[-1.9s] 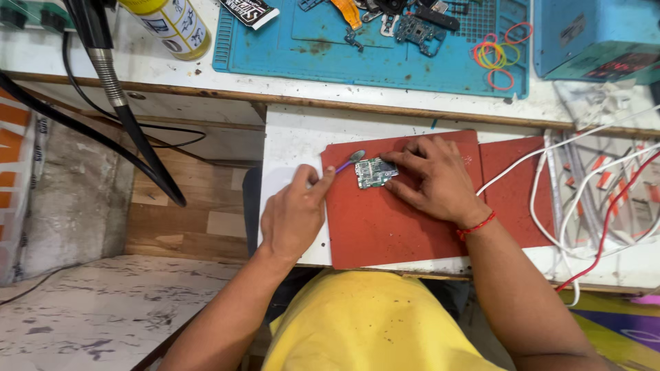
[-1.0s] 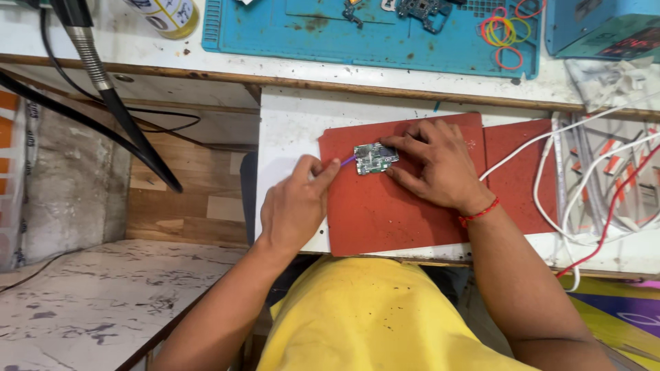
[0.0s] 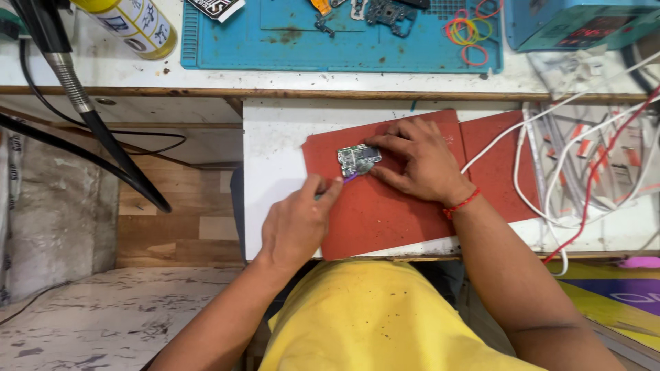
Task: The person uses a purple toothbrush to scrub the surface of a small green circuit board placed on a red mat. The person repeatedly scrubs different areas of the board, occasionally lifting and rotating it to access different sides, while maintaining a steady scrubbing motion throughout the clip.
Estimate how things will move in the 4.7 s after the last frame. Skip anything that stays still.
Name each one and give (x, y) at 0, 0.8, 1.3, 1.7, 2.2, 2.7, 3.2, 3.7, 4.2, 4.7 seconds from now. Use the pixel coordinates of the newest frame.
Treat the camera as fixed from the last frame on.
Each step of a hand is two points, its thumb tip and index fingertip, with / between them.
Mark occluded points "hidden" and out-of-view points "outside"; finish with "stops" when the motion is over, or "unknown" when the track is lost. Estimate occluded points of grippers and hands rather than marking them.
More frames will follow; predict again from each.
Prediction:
purple toothbrush: (346, 179) (350, 175) (325, 163) (335, 174) (331, 166) (336, 174) (345, 187) (330, 173) (330, 180) (406, 169)
left hand: (325, 201)/(342, 181) (323, 196)/(344, 176) (303, 189)/(318, 167) (320, 190)/(318, 182) (308, 188)/(323, 167) (324, 190)/(326, 178) (319, 205)/(337, 187) (305, 194)/(326, 172) (327, 185)/(342, 184) (351, 180)/(336, 145)
right hand: (374, 172)/(369, 141) (376, 171)/(370, 142) (373, 175)/(367, 144) (373, 172)/(367, 141) (377, 171)/(367, 142) (383, 170)/(367, 142) (380, 163)/(371, 142) (383, 170)/(367, 146) (361, 192)/(358, 171) (417, 201)/(412, 166)

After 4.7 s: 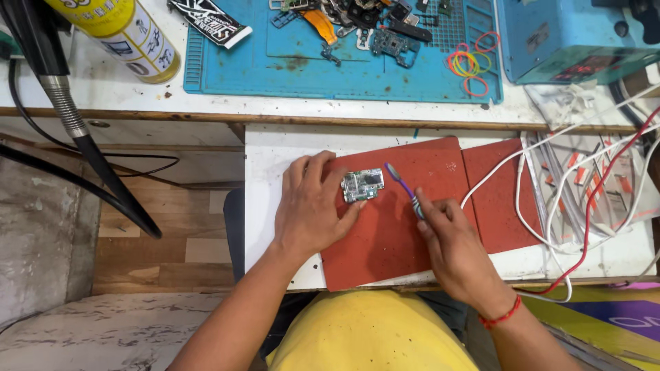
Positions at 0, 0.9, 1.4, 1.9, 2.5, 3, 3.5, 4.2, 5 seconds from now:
purple toothbrush: (410, 194) (372, 202) (386, 189) (387, 200) (386, 203) (378, 181) (380, 182) (366, 196) (384, 182)
left hand: (357, 205)/(342, 171) (356, 208)/(338, 186) (356, 209)/(339, 185) (355, 208)/(335, 186) (367, 217)/(345, 193) (356, 205)/(333, 176) stops
right hand: (423, 225)/(417, 191) (407, 234)/(379, 203) (413, 213)/(392, 186) (422, 238)/(394, 202) (401, 219)/(392, 201) (405, 213)/(382, 187) (411, 222)/(384, 192) (401, 217)/(374, 190) (407, 212)/(381, 181)

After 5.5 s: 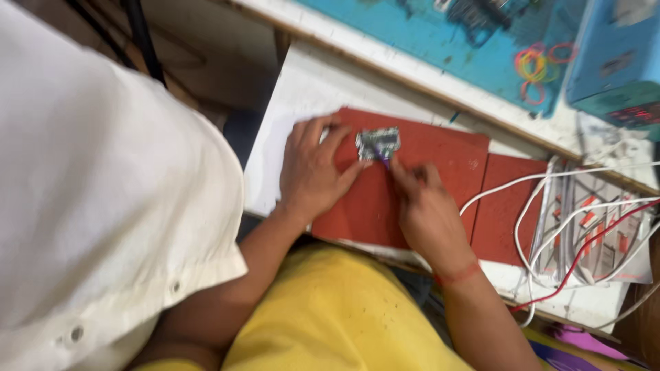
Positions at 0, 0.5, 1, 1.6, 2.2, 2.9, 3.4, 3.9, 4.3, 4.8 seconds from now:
purple toothbrush: (387, 163) (386, 156) (382, 157) (382, 156) (375, 158) (376, 162) (395, 140) (407, 142) (391, 149) (401, 136)
right hand: (409, 188)/(391, 153) (416, 187)/(395, 150) (408, 197)/(384, 161) (402, 199)/(385, 162) (404, 199)/(388, 159) (407, 195)/(390, 153) (412, 178)/(403, 141) (412, 185)/(404, 146) (399, 183)/(392, 150) (412, 186)/(396, 147)

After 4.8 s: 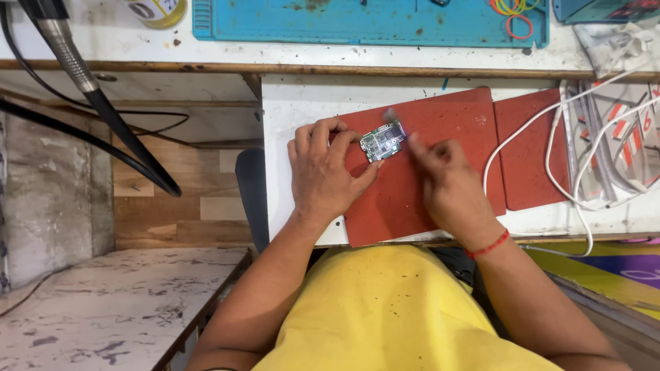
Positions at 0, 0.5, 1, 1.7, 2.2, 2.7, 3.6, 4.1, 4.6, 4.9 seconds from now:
purple toothbrush: (404, 135) (399, 171) (380, 159) (391, 160) (411, 139) (406, 150) (400, 146) (394, 158) (407, 144) (403, 146)
left hand: (380, 166)/(360, 141) (380, 170)/(357, 127) (376, 170)/(357, 127) (373, 169)/(358, 143) outside (402, 186)/(376, 131) (372, 163)/(362, 134) stops
right hand: (431, 180)/(403, 148) (438, 198)/(403, 163) (424, 193)/(395, 161) (428, 185)/(403, 152) (434, 184)/(409, 148) (434, 193)/(413, 156) (431, 186)/(402, 150) (435, 187)/(405, 148) (437, 179)/(411, 140) (433, 186)/(409, 150)

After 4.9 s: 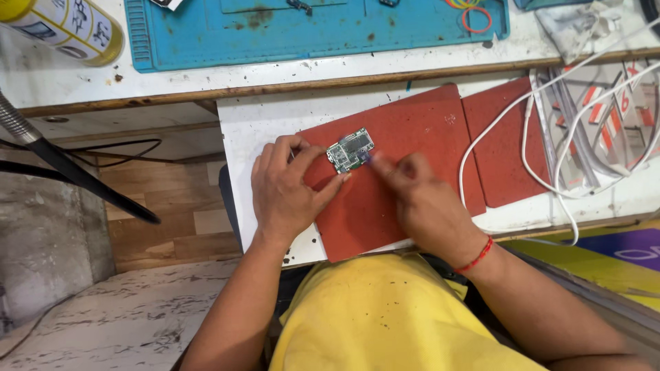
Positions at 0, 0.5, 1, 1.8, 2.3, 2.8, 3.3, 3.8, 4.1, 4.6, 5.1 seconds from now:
purple toothbrush: (368, 159) (355, 167) (377, 145) (348, 167) (356, 166) (358, 162) (360, 158) (361, 146) (349, 171) (351, 170) (362, 152)
small green circuit board: (351, 150) (348, 154) (335, 154) (340, 148) (339, 156) (337, 158) (338, 159) (336, 160) (338, 156) stops
right hand: (405, 196)/(374, 163) (399, 196)/(366, 161) (395, 178)/(380, 146) (391, 191)/(360, 161) (399, 187)/(362, 157) (395, 182)/(364, 156) (390, 181)/(362, 153) (395, 181)/(360, 153) (392, 192)/(357, 167) (395, 185)/(360, 160) (396, 180)/(366, 151)

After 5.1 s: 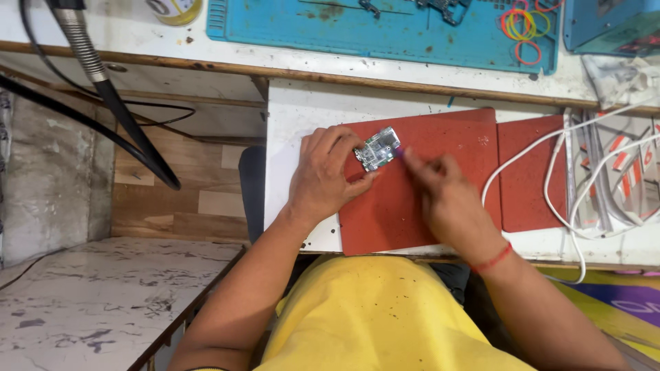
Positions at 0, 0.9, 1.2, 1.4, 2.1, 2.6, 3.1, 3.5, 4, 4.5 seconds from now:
purple toothbrush: (400, 153) (384, 170) (394, 147) (387, 172) (389, 164) (388, 164) (408, 165) (405, 149) (397, 150) (381, 146)
right hand: (427, 186)/(405, 152) (418, 194)/(390, 161) (422, 185)/(393, 153) (423, 204)/(391, 168) (426, 197)/(399, 159) (428, 190)/(402, 152) (430, 193)/(415, 157) (430, 191)/(409, 153) (424, 193)/(401, 157) (410, 187)/(387, 152)

